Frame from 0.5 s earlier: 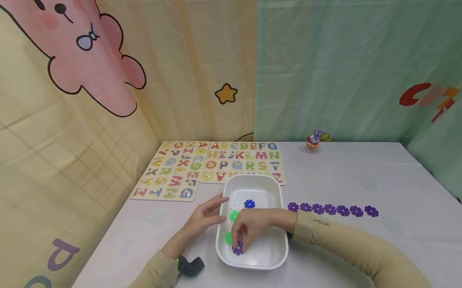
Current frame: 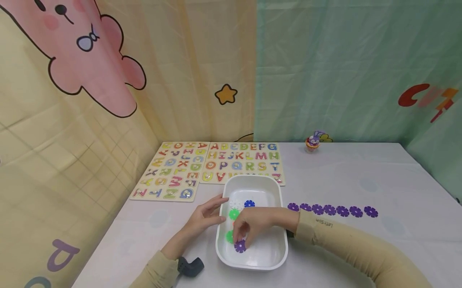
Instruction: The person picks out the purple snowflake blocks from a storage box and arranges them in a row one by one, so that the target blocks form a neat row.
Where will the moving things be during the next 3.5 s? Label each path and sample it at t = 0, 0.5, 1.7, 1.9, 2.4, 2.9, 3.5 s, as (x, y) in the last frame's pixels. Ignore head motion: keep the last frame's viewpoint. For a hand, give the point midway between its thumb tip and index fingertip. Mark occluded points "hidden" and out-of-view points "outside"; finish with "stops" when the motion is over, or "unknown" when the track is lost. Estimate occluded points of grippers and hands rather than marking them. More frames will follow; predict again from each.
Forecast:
purple snowflake block: (240, 246) (241, 246) (246, 244) (246, 238) (267, 199) (324, 176) (372, 185)
right hand: (238, 247) (240, 247) (244, 246) (245, 240) (266, 201) (328, 176) (377, 185)

